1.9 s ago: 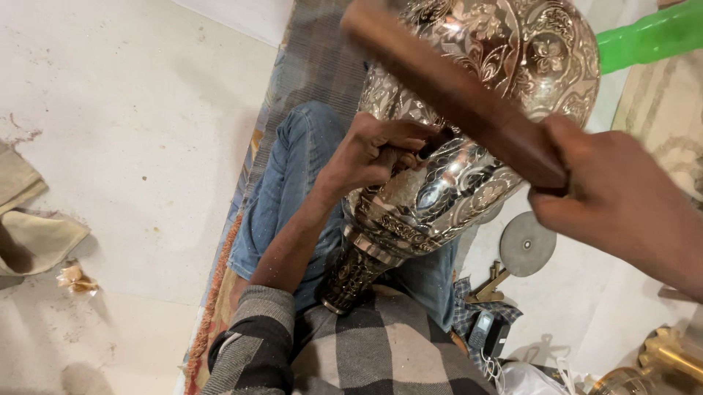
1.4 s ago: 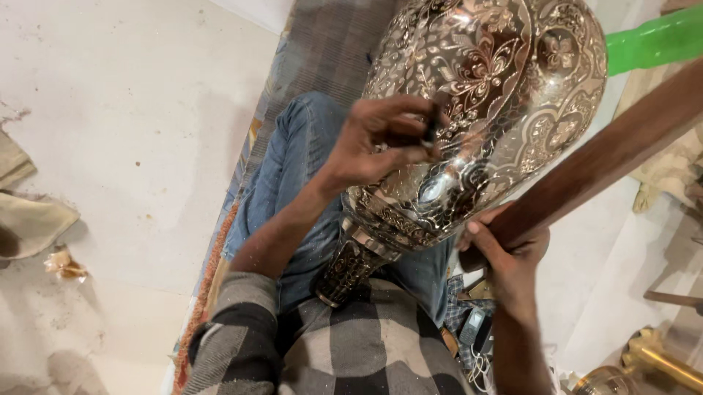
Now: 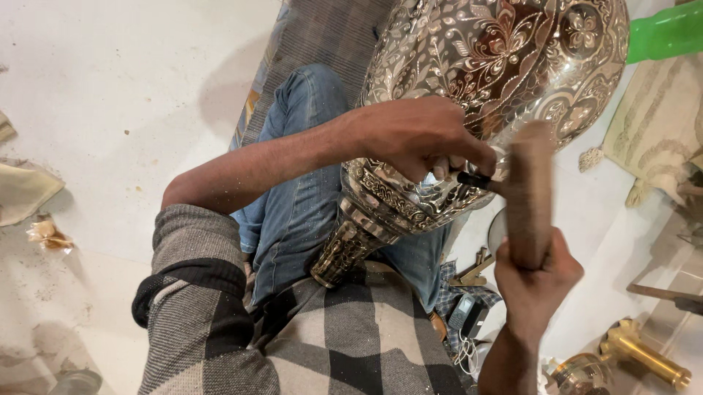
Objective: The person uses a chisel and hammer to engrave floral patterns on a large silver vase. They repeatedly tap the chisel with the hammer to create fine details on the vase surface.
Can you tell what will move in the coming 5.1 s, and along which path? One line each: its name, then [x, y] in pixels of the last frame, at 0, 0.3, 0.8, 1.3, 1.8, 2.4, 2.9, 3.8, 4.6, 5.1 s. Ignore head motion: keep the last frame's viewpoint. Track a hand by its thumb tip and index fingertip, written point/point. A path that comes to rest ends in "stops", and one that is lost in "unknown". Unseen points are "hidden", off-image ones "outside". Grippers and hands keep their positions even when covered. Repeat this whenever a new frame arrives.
small dark metal chisel: [475, 181] [477, 183] [472, 183] [469, 185] [465, 184] [464, 183] [465, 183] [482, 163] [476, 173] [478, 175]
wooden stick mallet: [529, 200] [602, 233] [527, 208] [584, 261] [533, 213] [555, 255] [515, 255] [533, 203] [544, 220] [583, 301]
left hand: [446, 164]/[480, 172] [444, 163]/[476, 172] [444, 157]/[480, 173] [446, 156]/[463, 170] [447, 153]/[470, 177] [452, 154]/[472, 179] [455, 151]/[476, 180] [459, 144]/[490, 154] [457, 145]/[480, 166] [455, 150]/[483, 167]
right hand: [503, 236]/[516, 237] [505, 236]/[521, 237] [491, 239]/[505, 237] [480, 240]/[493, 244] [477, 232]/[490, 235] [471, 237]/[492, 232] [474, 235]/[496, 236] [451, 231]/[467, 225] [473, 233]/[482, 232] [493, 243]/[518, 246]

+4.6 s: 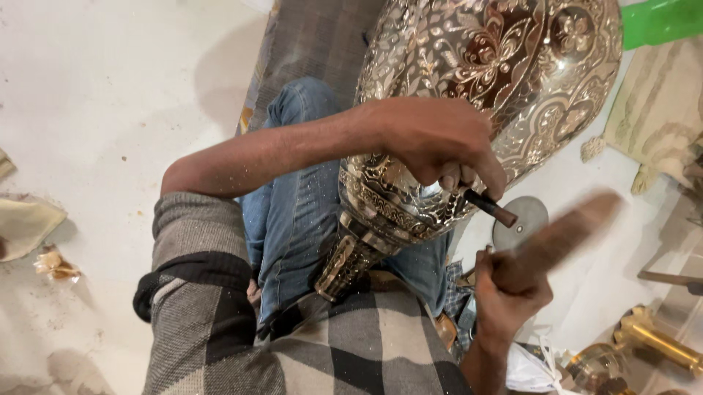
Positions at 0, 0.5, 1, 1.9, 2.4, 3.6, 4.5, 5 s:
wooden stick mallet: [552, 241] [596, 326] [597, 310] [595, 307] [549, 234] [590, 316] [553, 233] [582, 323]
left hand: [462, 175]/[485, 196] [460, 180]/[489, 197] [465, 173]/[491, 198] [472, 180]/[497, 201] [476, 177]/[500, 204] [475, 177]/[493, 201] [477, 182]/[496, 205] [467, 162]/[461, 165]
right hand: [483, 254]/[491, 254] [502, 266]/[528, 270] [483, 248]/[497, 247] [484, 246]/[496, 248] [479, 246]/[491, 245] [494, 239]/[509, 248] [482, 236]/[497, 234] [491, 240]/[508, 245]

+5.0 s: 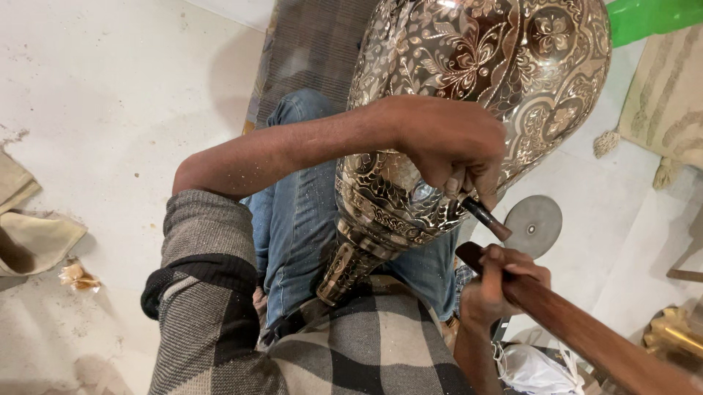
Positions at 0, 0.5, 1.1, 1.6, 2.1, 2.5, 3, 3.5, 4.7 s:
small dark metal chisel: [479, 213] [479, 214] [478, 214] [477, 216] [504, 191] [482, 206] [480, 219] stops
wooden stick mallet: [582, 332] [560, 303] [578, 330] [553, 295] [507, 241] [498, 237] [515, 262] [508, 245] [541, 303]
left hand: [453, 170]/[445, 174] [454, 175]/[444, 171] [449, 173]/[439, 168] [451, 177]/[441, 167] [467, 179]/[501, 183] [457, 176]/[449, 181] [451, 180]/[445, 175] [450, 177]/[446, 180] [454, 179]/[444, 182]
right hand: [487, 247]/[503, 252] [481, 250]/[489, 257] [486, 253]/[505, 257] [481, 253]/[485, 256] [446, 256]/[457, 257] [445, 256]/[457, 254] [472, 256]/[486, 262] [465, 253]/[473, 262] [474, 250]/[483, 257]

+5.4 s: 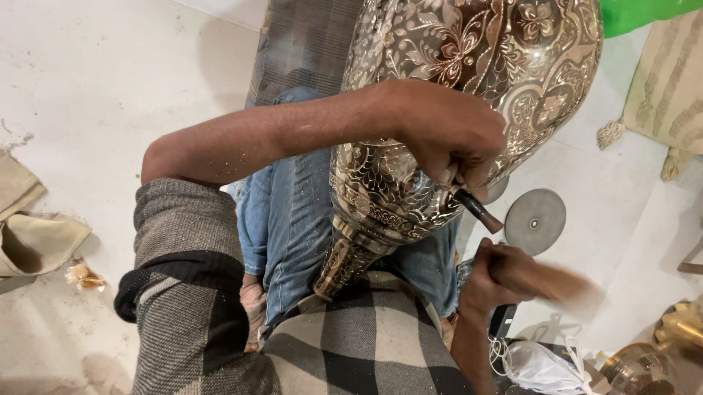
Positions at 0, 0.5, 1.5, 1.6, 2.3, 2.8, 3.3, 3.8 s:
small dark metal chisel: [471, 205] [471, 206] [415, 93] [420, 100] [430, 81] [451, 76] [452, 71] [450, 78]
wooden stick mallet: [542, 280] [524, 252] [493, 244] [514, 242] [520, 137] [509, 20] outside [475, 12]
left hand: [443, 166]/[434, 156] [444, 171]/[430, 163] [421, 124]/[431, 89] [418, 133]/[431, 97] [419, 112]/[433, 62] [433, 100]/[445, 56] [431, 101]/[446, 51] [425, 102]/[446, 64]
right hand: [486, 243]/[498, 252] [471, 240]/[481, 245] [436, 247]/[448, 238] [456, 249]/[466, 237] [490, 229]/[506, 202] [581, 154]/[589, 90] [616, 134]/[631, 84] [609, 129]/[623, 59]

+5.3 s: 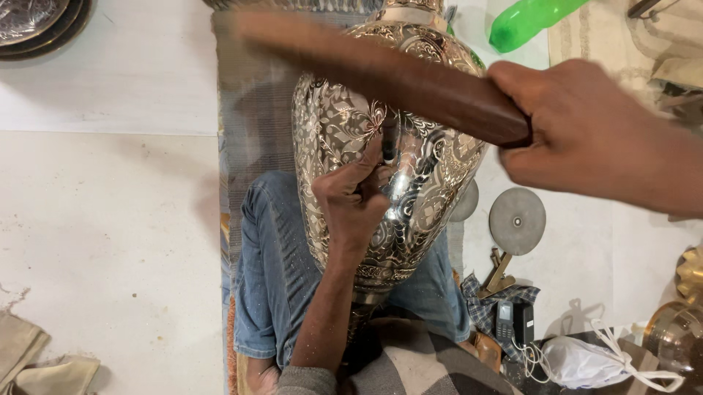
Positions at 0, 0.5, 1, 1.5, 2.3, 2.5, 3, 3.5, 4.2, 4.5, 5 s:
wooden stick mallet: [384, 77] [423, 75] [405, 65] [404, 93] [405, 92] [409, 74] [373, 95] [409, 74] [400, 110] [433, 74] [467, 71]
left hand: [374, 171]/[381, 138] [375, 174]/[380, 134] [372, 172]/[383, 135] [370, 176]/[386, 139] [367, 178]/[366, 142] [368, 177]/[362, 141] [367, 178]/[369, 141] [367, 176]/[372, 140] [365, 176]/[374, 143] [364, 185]/[376, 144] [368, 184]/[380, 144]
right hand: [498, 158]/[501, 123] [517, 168]/[511, 130] [498, 155]/[505, 117] [506, 163]/[511, 130] [488, 171]/[482, 117] [502, 164]/[500, 130] [511, 163]/[508, 131] [504, 167]/[506, 133] [504, 173]/[503, 135] [485, 166]/[491, 132] [496, 163]/[507, 129]

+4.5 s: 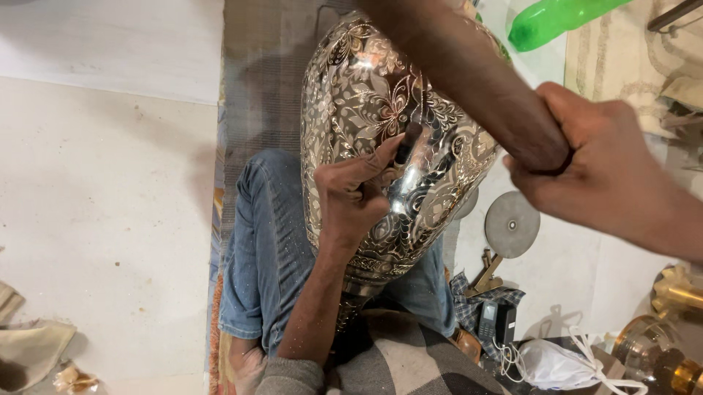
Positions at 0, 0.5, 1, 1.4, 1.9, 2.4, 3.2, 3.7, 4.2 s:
small dark metal chisel: [405, 146] [409, 146] [388, 148] [388, 146] [388, 147] [390, 146] [394, 150] stops
wooden stick mallet: [467, 68] [502, 69] [433, 69] [454, 56] [430, 71] [384, 79] [402, 97] [433, 74] [416, 110]
left hand: [372, 178]/[393, 137] [376, 177]/[396, 137] [372, 178]/[374, 140] [373, 179]/[374, 140] [373, 179]/[377, 139] [370, 177]/[377, 140] [369, 182]/[380, 138] [367, 181]/[383, 142] [368, 178]/[387, 143]
right hand: [508, 174]/[520, 138] [519, 172]/[535, 136] [502, 170]/[509, 131] [518, 165]/[519, 131] [513, 169]/[510, 125] [500, 169]/[503, 131] [521, 187]/[525, 152] [503, 178]/[511, 144] [506, 184]/[518, 149]

